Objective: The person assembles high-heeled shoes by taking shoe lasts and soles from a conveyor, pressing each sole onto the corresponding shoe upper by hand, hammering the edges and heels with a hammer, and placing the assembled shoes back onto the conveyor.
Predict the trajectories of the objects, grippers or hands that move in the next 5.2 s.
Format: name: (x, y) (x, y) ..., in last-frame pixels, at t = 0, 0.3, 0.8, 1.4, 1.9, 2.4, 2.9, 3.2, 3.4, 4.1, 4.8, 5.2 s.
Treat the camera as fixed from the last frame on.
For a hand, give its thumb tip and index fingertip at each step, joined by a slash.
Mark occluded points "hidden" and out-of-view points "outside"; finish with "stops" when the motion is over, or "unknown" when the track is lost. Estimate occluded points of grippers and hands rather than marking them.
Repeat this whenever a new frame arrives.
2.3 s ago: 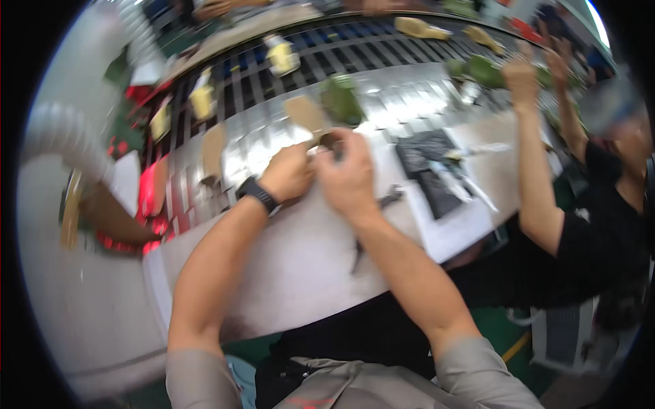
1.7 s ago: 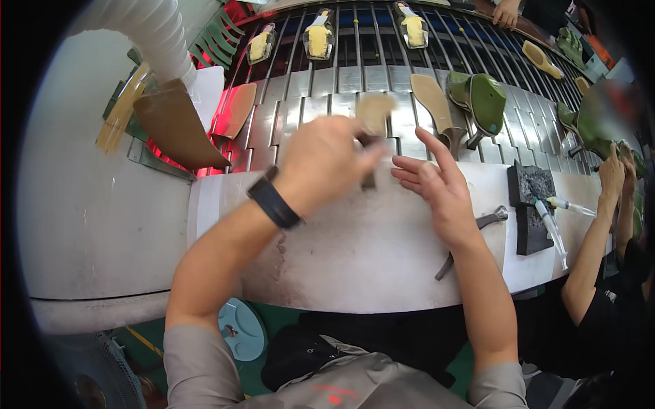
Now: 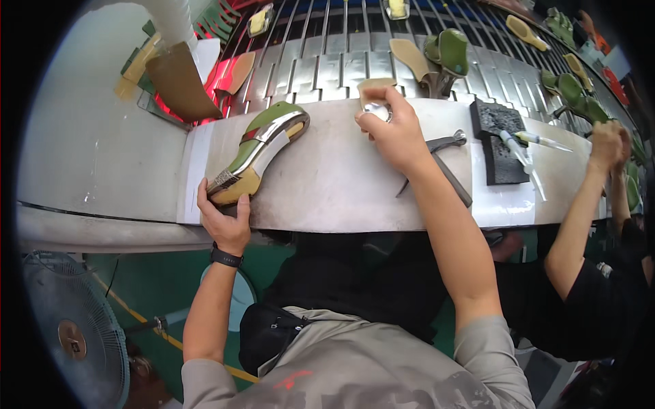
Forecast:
tan sole with metallic high heel: (376, 97) (352, 76) (293, 131) (242, 151) (283, 144) (315, 210) (286, 256) (151, 271) (89, 261) (96, 244) (175, 198) (105, 224)
green last with metallic and glitter strap upper: (261, 151) (257, 137) (232, 160) (230, 192) (225, 196) (208, 173) (257, 164) (250, 178) (251, 192) (262, 186) (314, 181) (275, 184)
left hand: (243, 195)/(203, 179) (228, 203)/(194, 189) (225, 194)/(208, 181) (293, 256)/(296, 253) (298, 253)/(291, 236) (181, 166)/(188, 125) (225, 123)/(234, 81) (237, 192)/(255, 130) (181, 271)/(254, 154) (173, 179)/(265, 157) (261, 133)/(297, 59) (232, 213)/(271, 121)
right hand: (358, 113)/(368, 92) (333, 142)/(369, 96) (349, 185)/(364, 158) (328, 143)/(340, 169) (350, 197)/(360, 168) (405, 274)/(395, 246) (374, 253)/(360, 239) (312, 266)/(297, 267) (301, 268)/(291, 277) (293, 269)/(284, 275) (340, 150)/(321, 153) (326, 219)/(308, 220)

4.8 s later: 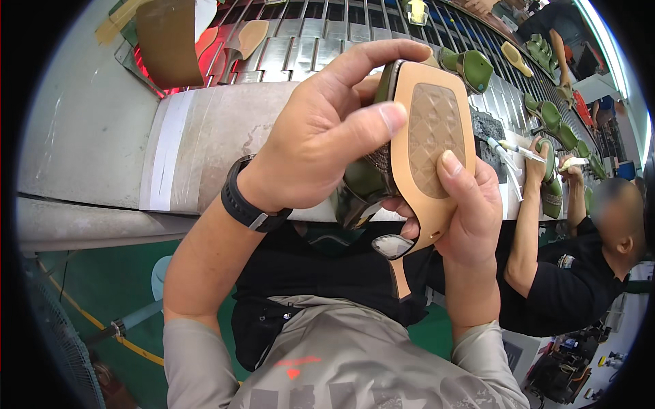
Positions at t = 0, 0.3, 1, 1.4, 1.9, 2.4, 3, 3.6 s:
tan sole with metallic high heel: (430, 164) (418, 206) (327, 279) (264, 243) (241, 230) (252, 220) (367, 161) (334, 212)
green last with metallic and glitter strap upper: (374, 169) (367, 166) (317, 214) (291, 194) (271, 191) (288, 185) (355, 191) (307, 196)
left hand: (401, 112)/(417, 52) (399, 193)/(400, 102) (326, 228)/(268, 204) (246, 187)/(233, 157) (185, 158)/(188, 141) (199, 147)/(200, 127) (249, 141)/(297, 133) (300, 117)/(331, 144)
right hand: (449, 148)/(406, 144) (436, 207)/(391, 207) (321, 295)/(329, 287) (303, 272)/(312, 267) (291, 250)/(314, 255) (304, 242)/(337, 241) (457, 181)/(444, 159) (357, 223)/(358, 200)

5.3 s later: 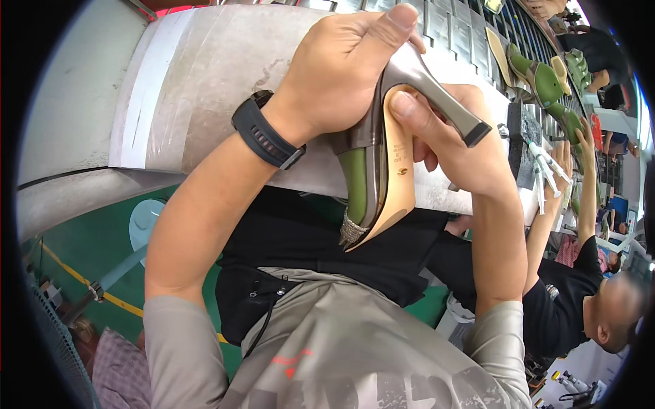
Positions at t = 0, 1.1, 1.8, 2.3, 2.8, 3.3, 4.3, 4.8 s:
tan sole with metallic high heel: (399, 148) (405, 160) (412, 154) (409, 156) (359, 167) (359, 181) (349, 199) (355, 192)
green last with metallic and glitter strap upper: (358, 153) (368, 169) (377, 167) (379, 163) (344, 124) (348, 135) (351, 125) (357, 126)
left hand: (413, 20)/(422, 57) (422, 39)/(420, 51) (426, 37)/(422, 54) (430, 42)/(416, 49) (342, 210)/(310, 167) (352, 167)/(341, 111) (331, 160)/(351, 79) (319, 163)/(350, 81)
right hand: (389, 95)/(406, 131) (392, 144)/(419, 160) (401, 100)/(408, 121) (388, 134)/(425, 140) (391, 143)/(404, 98) (378, 170)/(403, 156) (364, 163)/(381, 154) (371, 162)/(384, 145)

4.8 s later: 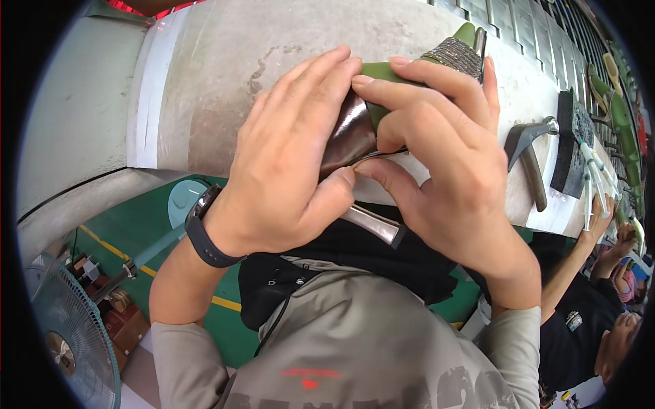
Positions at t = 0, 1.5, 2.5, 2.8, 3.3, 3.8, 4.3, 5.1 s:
tan sole with metallic high heel: (360, 194) (367, 168) (432, 174) (437, 166) (430, 170) (421, 173) (368, 196) (354, 206)
green last with metallic and glitter strap upper: (363, 112) (399, 91) (428, 125) (436, 126) (438, 133) (441, 135) (411, 131) (412, 127)
dark cobbler's hammer: (528, 153) (528, 153) (556, 156) (542, 201) (557, 188) (455, 267) (481, 267) (414, 273)
left hand: (323, 157)/(351, 57) (404, 129)/(399, 55) (421, 163)/(456, 56) (423, 168)/(471, 58) (418, 171)/(467, 63) (406, 165)/(463, 60) (398, 160)/(421, 74) (398, 145)/(412, 86)
right hand: (384, 156)/(393, 138) (434, 119)/(422, 34) (542, 136)/(525, 110) (522, 190)/(521, 146) (528, 183)/(522, 141) (429, 226)/(459, 196) (444, 242)/(486, 211) (374, 247)/(392, 211)

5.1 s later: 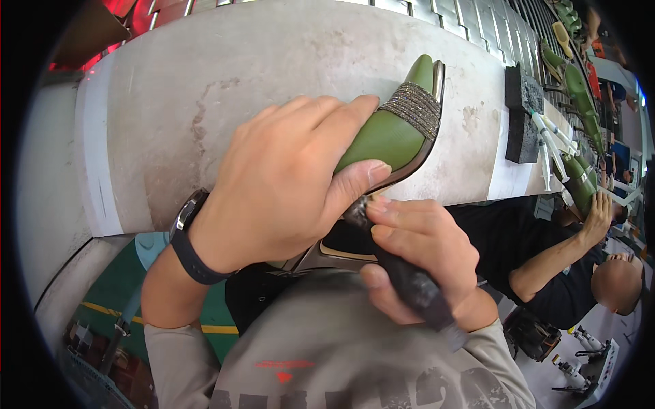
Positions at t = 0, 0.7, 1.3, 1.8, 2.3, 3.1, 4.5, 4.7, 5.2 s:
tan sole with metallic high heel: (338, 230) (347, 211) (339, 230) (411, 130) (540, 216) (365, 218) (325, 137) (324, 138) (316, 141)
green last with metallic and glitter strap upper: (379, 143) (386, 137) (388, 137) (389, 103) (512, 231) (308, 236) (280, 165) (279, 166) (274, 161)
dark cobbler's hammer: (404, 274) (378, 288) (492, 179) (461, 90) (553, 302) (451, 262) (412, 329) (419, 310) (462, 252)
left hand: (368, 163)/(373, 101) (375, 151)/(374, 99) (397, 164)/(387, 67) (407, 144)/(395, 26) (524, 234)/(607, 145) (392, 273)/(364, 252) (359, 213)/(339, 205) (360, 213)/(342, 199) (340, 224)/(342, 217)
right hand: (362, 260)/(375, 228) (362, 240)/(378, 226) (497, 168)/(493, 137) (453, 55)/(441, 55) outside/(604, 332) (436, 310)/(435, 280) (374, 331)/(376, 313) (378, 320)/(378, 299) (426, 268)/(431, 225)

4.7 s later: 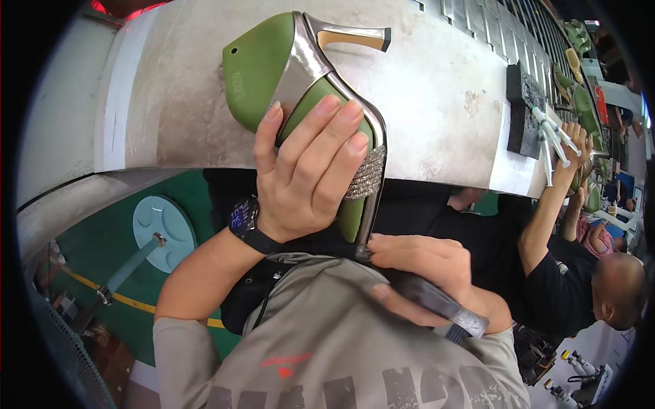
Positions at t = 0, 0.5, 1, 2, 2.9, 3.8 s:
tan sole with metallic high heel: (346, 87) (335, 84) (334, 97) (330, 59) (347, 71) (494, 23)
green last with metallic and glitter strap upper: (302, 107) (293, 87) (291, 98) (286, 48) (321, 99) (513, 8)
dark cobbler's hammer: (422, 291) (468, 207) (467, 92) (415, 45) (459, 126) (478, 100)
left hand: (371, 170)/(359, 134) (351, 172)/(356, 155) (359, 185)/(359, 168) (334, 141)/(304, 25) (293, 145)/(321, 27) (436, 15)/outside
right hand: (381, 287)/(383, 259) (439, 201)/(443, 158) (423, 74)/(402, 79) outside (451, 89)/(452, 61) (488, 2)/(498, 6)

